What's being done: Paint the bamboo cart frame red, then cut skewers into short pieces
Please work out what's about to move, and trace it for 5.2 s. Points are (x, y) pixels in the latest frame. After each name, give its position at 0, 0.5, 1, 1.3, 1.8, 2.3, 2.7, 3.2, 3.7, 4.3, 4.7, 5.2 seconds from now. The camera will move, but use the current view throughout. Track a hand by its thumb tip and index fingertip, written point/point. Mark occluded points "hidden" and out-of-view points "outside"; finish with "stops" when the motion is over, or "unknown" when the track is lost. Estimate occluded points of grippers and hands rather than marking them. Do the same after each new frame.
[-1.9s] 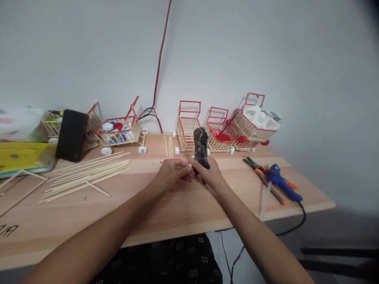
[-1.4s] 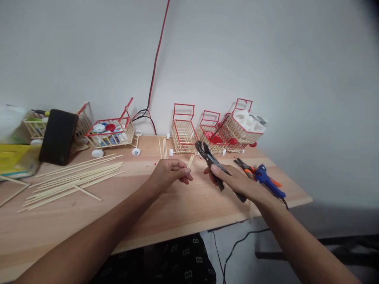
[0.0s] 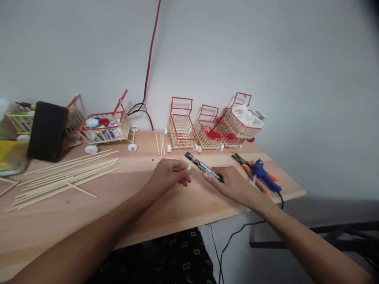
black cutting pliers: (204, 167) (205, 168) (208, 171) (207, 171) (208, 169) (209, 170) (206, 170) (203, 168) (200, 166) (208, 148) (198, 148) (196, 146)
left hand: (192, 172)/(189, 176) (193, 173)/(190, 176) (193, 172)/(192, 178) (190, 172)/(189, 177) (194, 175)/(191, 180) (195, 176)/(193, 181) (192, 175)/(190, 179) (189, 174)/(188, 177) (188, 172)/(186, 176) (191, 167)/(189, 171) (190, 165)/(189, 172) (188, 162)/(186, 169)
right hand: (204, 173)/(216, 185) (206, 174)/(212, 185) (211, 173)/(212, 189) (210, 172)/(212, 189) (209, 177)/(220, 188) (209, 180)/(221, 186) (205, 178)/(216, 185) (203, 176)/(211, 183) (201, 173)/(207, 182) (205, 154)/(199, 167) (186, 157)/(191, 169) (184, 155)/(187, 167)

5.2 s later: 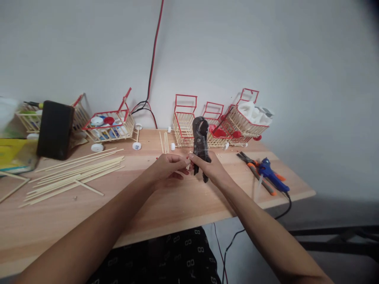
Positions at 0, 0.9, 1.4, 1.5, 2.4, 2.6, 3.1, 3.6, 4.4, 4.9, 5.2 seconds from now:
black cutting pliers: (201, 144) (197, 144) (196, 146) (196, 147) (196, 147) (196, 147) (196, 147) (199, 146) (197, 146) (213, 165) (210, 165)
right hand: (188, 154)/(192, 166) (185, 154)/(187, 164) (184, 156)/(188, 165) (184, 156)/(188, 165) (185, 158)/(190, 164) (186, 157)/(189, 164) (186, 157)/(189, 164) (188, 156)/(191, 162) (188, 156)/(192, 164) (210, 170)/(209, 178) (209, 170)/(209, 180)

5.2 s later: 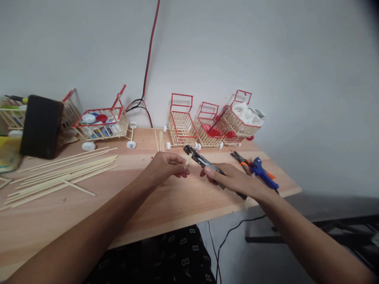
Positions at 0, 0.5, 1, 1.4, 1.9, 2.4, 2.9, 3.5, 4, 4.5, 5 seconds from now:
right hand: (205, 169)/(204, 179) (203, 170)/(210, 182) (203, 172)/(209, 181) (204, 173)/(214, 182) (204, 175)/(216, 183) (207, 166)/(211, 184) (212, 167)/(207, 182) (206, 169)/(214, 185) (206, 171)/(216, 185) (203, 170)/(213, 184) (202, 170)/(211, 179)

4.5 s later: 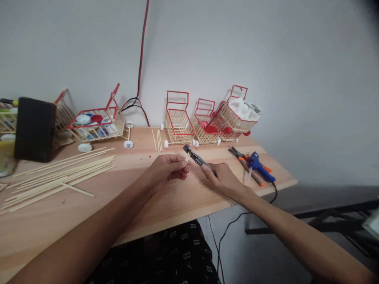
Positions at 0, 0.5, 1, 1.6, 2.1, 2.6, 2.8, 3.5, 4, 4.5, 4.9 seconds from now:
black cutting pliers: (200, 161) (199, 159) (203, 157) (203, 162) (202, 162) (194, 157) (187, 149) (183, 147) (177, 150) (166, 138) (162, 136)
bunch of short bamboo sticks: (187, 159) (186, 157) (185, 154) (187, 154) (186, 154) (179, 150) (169, 143) (159, 164) stops
short bamboo stick: hidden hidden hidden hidden hidden hidden (173, 145) (171, 143) (164, 144) (151, 131) (152, 130)
left hand: (190, 164)/(189, 168) (189, 163)/(187, 167) (188, 160)/(187, 162) (188, 159)/(186, 165) (189, 159)/(186, 163) (181, 152)/(178, 155) (173, 145)/(169, 148) (159, 154)/(158, 158) (166, 144)/(166, 150) (154, 131)/(155, 137) (151, 133)/(155, 137)
right hand: (201, 166)/(211, 180) (199, 167)/(208, 175) (204, 157)/(206, 176) (205, 162)/(203, 178) (205, 161)/(207, 181) (196, 157)/(201, 176) (188, 150)/(193, 168) (185, 149)/(187, 167) (178, 151)/(180, 169) (167, 139)/(167, 157) (166, 141)/(168, 157)

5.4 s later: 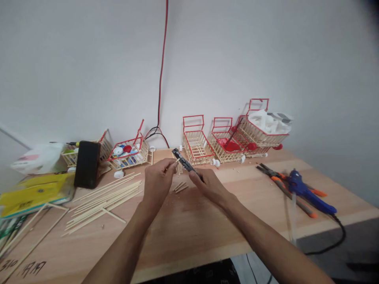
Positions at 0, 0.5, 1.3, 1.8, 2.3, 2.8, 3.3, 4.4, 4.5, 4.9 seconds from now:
right hand: (188, 173)/(199, 183) (189, 171)/(190, 185) (188, 172)/(193, 185) (186, 176)/(198, 185) (189, 172)/(187, 187) (187, 176)/(196, 187) (189, 174)/(187, 188) (189, 172)/(189, 189) stops

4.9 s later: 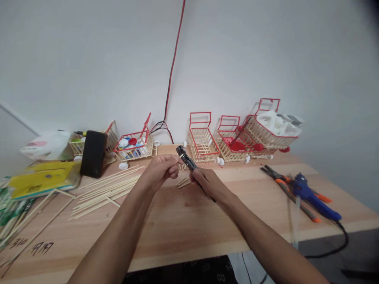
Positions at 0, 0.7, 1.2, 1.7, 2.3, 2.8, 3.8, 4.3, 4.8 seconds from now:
black cutting pliers: (190, 164) (191, 162) (203, 156) (203, 157) (202, 157) (203, 157) (199, 160) (199, 160) (201, 158)
short bamboo stick: (180, 158) (179, 157) (173, 157) (180, 173) (175, 169) (170, 165) (166, 164) (165, 164) (174, 170)
left hand: (182, 158)/(182, 165) (183, 158)/(180, 164) (177, 155)/(179, 159) (180, 175)/(178, 179) (177, 180)/(178, 183) (173, 168)/(171, 169) (168, 166)/(166, 167) (167, 167)/(165, 168) (174, 174)/(173, 176)
right hand: (193, 170)/(194, 183) (193, 169)/(196, 179) (207, 157)/(198, 172) unknown

